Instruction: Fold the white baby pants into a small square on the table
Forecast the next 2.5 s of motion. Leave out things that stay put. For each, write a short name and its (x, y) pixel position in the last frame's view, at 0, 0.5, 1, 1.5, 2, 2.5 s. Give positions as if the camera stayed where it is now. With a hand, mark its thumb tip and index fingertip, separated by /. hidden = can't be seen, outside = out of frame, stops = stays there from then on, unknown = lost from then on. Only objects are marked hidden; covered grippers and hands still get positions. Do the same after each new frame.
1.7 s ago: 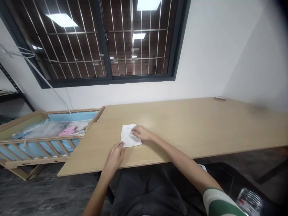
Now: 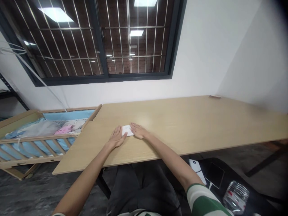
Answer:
left hand: (126, 133)/(122, 127) (124, 136)/(124, 130) (121, 132)/(116, 127) (130, 141)/(124, 135) (134, 145)/(129, 140) (124, 139)/(121, 138)
right hand: (131, 129)/(129, 125) (133, 135)/(129, 126) (127, 121)/(129, 118) (123, 129)/(120, 124) (121, 138)/(117, 134) (128, 126)/(128, 120)

